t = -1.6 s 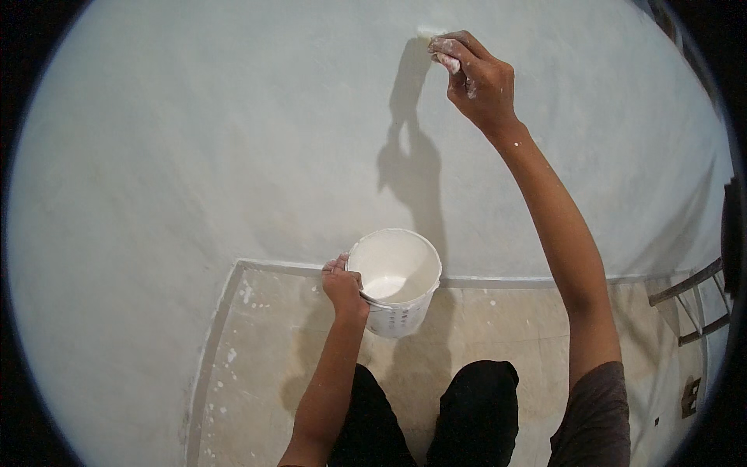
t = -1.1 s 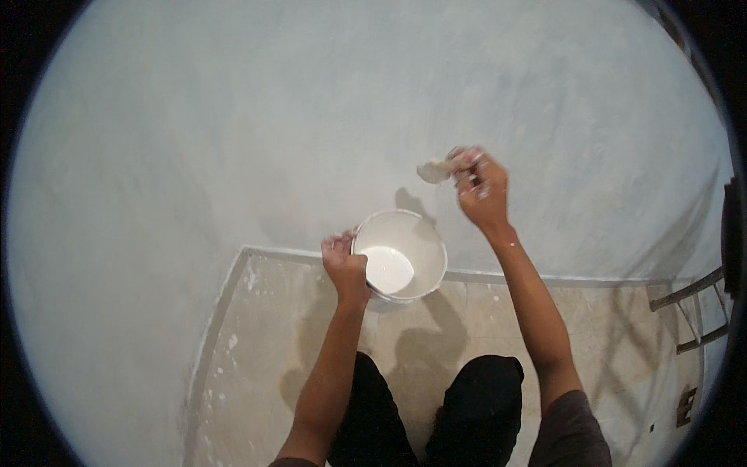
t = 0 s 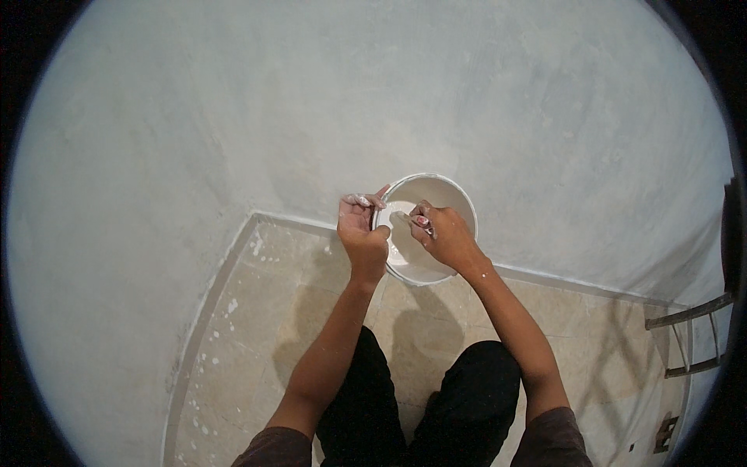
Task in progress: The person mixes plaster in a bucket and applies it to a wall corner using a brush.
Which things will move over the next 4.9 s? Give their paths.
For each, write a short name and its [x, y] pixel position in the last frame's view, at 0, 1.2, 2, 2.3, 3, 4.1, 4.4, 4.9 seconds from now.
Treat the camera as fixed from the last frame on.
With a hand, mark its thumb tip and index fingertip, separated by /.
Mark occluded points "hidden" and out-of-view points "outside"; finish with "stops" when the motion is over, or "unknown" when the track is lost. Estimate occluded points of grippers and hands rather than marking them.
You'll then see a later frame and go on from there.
white plastic bucket: [425, 228] [414, 235] [431, 239] [433, 240] [433, 248] [424, 238] stops
paintbrush with red-tipped wooden handle: [411, 221] [445, 189] [480, 192] [481, 209] [489, 188] [509, 97] [513, 131] [510, 97]
left hand: [384, 231]/[369, 201] [375, 230]/[358, 207] [393, 225]/[380, 208] [399, 225]/[388, 208] [401, 238]/[393, 218] [388, 232]/[379, 210] stops
right hand: [418, 226]/[420, 215] [480, 175]/[465, 185] [509, 188]/[488, 196] [515, 208]/[501, 217] [509, 192]/[505, 192] [521, 115]/[513, 104] [526, 146]/[521, 131] [518, 99]/[511, 93]

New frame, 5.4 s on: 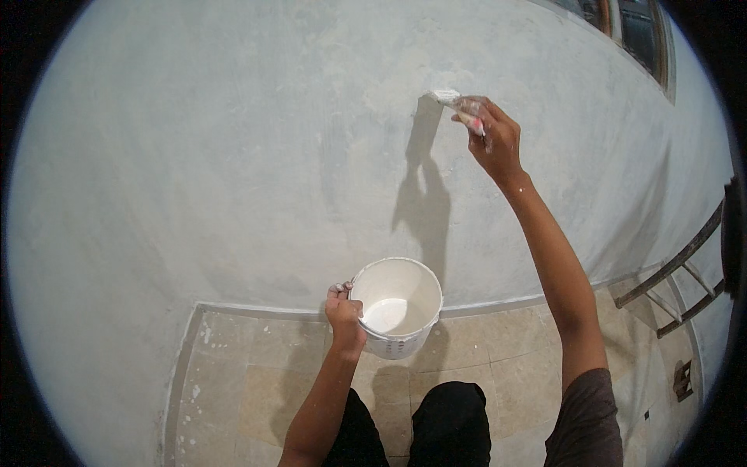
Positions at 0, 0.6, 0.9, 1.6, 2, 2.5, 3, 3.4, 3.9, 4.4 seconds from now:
paintbrush with red-tipped wooden handle: [456, 106] [452, 97] [432, 173] [427, 175] [448, 117] [421, 207] [424, 183] [477, 119] [463, 211] [462, 184]
right hand: [469, 116]/[462, 106] [457, 109]/[449, 98] [442, 194]/[430, 181] [438, 195]/[430, 185] [450, 129]/[442, 120] [429, 214]/[424, 206] [431, 202]/[426, 195] [476, 129]/[473, 118] [469, 218]/[461, 213] [473, 207]/[466, 193]

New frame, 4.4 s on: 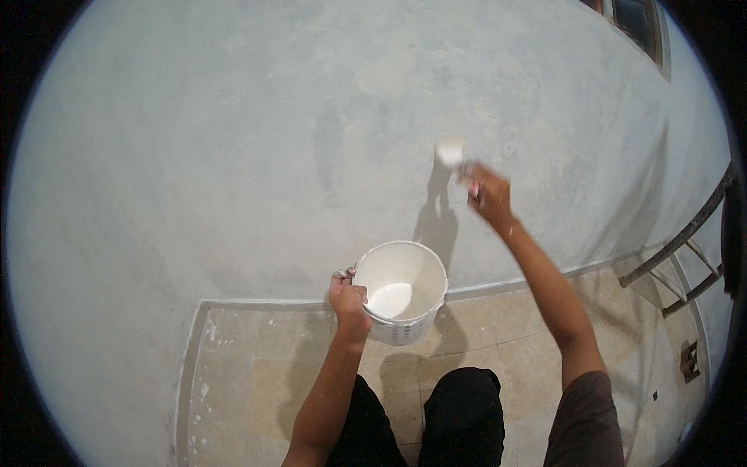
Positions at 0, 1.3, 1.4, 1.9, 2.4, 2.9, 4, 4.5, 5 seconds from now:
white plastic bucket: [400, 291] [407, 289] [407, 291] [391, 287] [371, 289] [366, 292] [370, 297] [367, 299] [372, 305]
paintbrush with red-tipped wooden handle: [459, 165] [411, 273] [399, 271] [391, 265] [400, 240] [360, 175] [341, 192] [319, 130] [340, 223]
left hand: [361, 291]/[350, 273] [368, 295]/[352, 274] [370, 295]/[354, 275] [355, 293]/[341, 275] [330, 292]/[313, 277] [328, 291]/[313, 280] [335, 292]/[320, 282] [334, 292]/[320, 283] [338, 292]/[327, 284]
right hand: [472, 187]/[463, 174] [418, 277]/[416, 264] [403, 277]/[402, 270] [399, 261]/[401, 258] [430, 235]/[423, 238] [373, 187]/[368, 176] [355, 210]/[342, 203] [331, 149]/[321, 140] [347, 235]/[341, 229]

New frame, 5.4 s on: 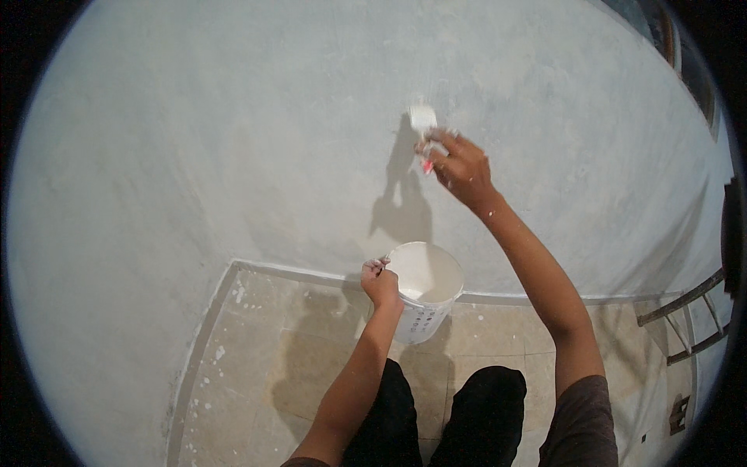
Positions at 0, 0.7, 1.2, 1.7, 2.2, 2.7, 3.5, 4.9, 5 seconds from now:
white plastic bucket: [424, 291] [420, 294] [425, 288] [435, 276] [440, 274] [434, 277] stops
paintbrush with red-tipped wooden handle: [425, 134] [426, 126] [435, 178] [445, 249] [422, 276] [463, 237] [459, 139] [467, 81] [454, 136]
left hand: [391, 274]/[380, 263] [388, 276]/[378, 266] [391, 277]/[380, 265] [399, 282]/[381, 260] [405, 281]/[387, 260] [390, 273]/[377, 261] [392, 273]/[378, 262] [395, 276]/[381, 263] [390, 273]/[378, 262]
right hand: [433, 157]/[422, 148] [426, 133]/[431, 124] [448, 197]/[437, 188] [448, 250]/[447, 246] [429, 282]/[428, 274] [493, 229]/[483, 232] [470, 164]/[463, 151] [477, 100]/[472, 89] [463, 157]/[454, 147]

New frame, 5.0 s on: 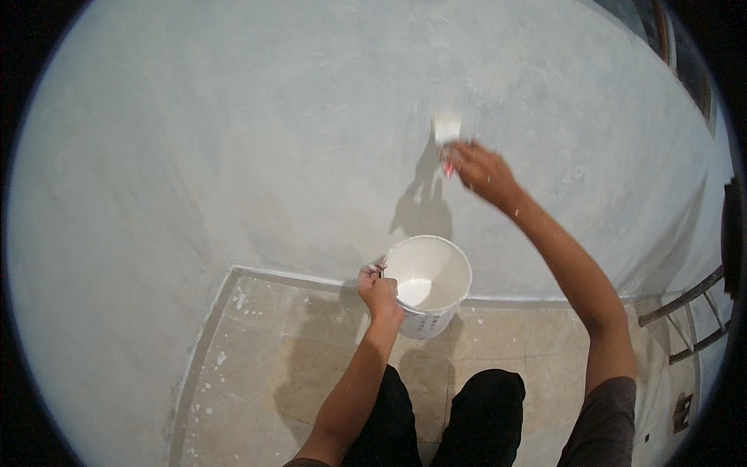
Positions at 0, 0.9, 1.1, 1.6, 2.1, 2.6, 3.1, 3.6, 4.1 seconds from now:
paintbrush with red-tipped wooden handle: [447, 141] [422, 193] [429, 104] [417, 189] [470, 267] [421, 287] [439, 279] [471, 258] [524, 242]
left hand: [388, 277]/[376, 267] [389, 277]/[379, 266] [392, 279]/[381, 266] [391, 280]/[379, 267] [397, 287]/[384, 266] [398, 292]/[387, 266] [400, 287]/[387, 264] [392, 284]/[377, 266] [377, 281]/[364, 262]
right hand: [457, 162]/[447, 153] [426, 202]/[424, 197] [432, 115]/[434, 107] [427, 196]/[420, 190] [485, 255]/[483, 249] [432, 302]/[425, 296] [454, 272]/[451, 274] [502, 259]/[490, 257] [528, 262]/[529, 254]

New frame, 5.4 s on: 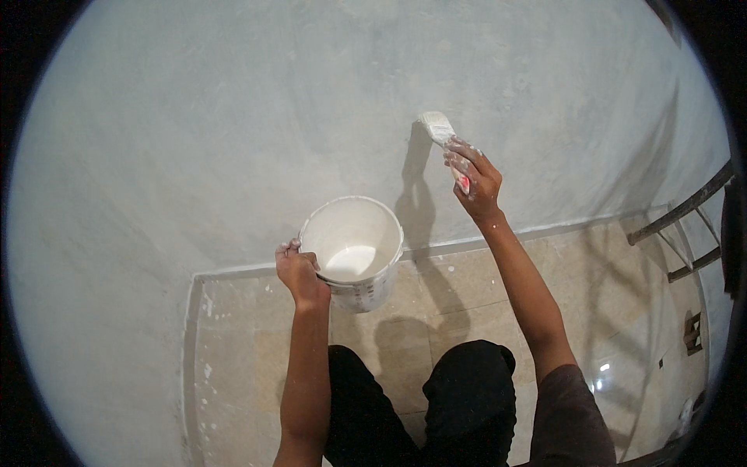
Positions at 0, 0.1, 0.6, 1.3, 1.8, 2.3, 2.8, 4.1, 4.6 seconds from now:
white plastic bucket: [353, 251] [357, 250] [356, 249] [355, 250] [353, 250] [354, 248] [353, 251] [366, 244] [320, 254]
paintbrush with red-tipped wooden handle: [447, 145] [445, 162] [437, 171] [423, 161] [415, 225] [416, 198] [421, 135] [349, 240] [299, 273]
left hand: [310, 253]/[295, 238] [310, 251]/[296, 238] [313, 255]/[294, 238] [312, 252]/[293, 241] [307, 244]/[292, 237] [308, 247]/[292, 236] [309, 249]/[291, 238] [331, 255]/[307, 235] [280, 277]/[249, 263]
right hand: [451, 174]/[447, 164] [448, 184]/[443, 177] [444, 188]/[434, 178] [431, 181]/[422, 168] [427, 226]/[416, 219] [422, 217]/[415, 208] [427, 161]/[420, 151] [356, 250]/[353, 244] [305, 277]/[298, 270]

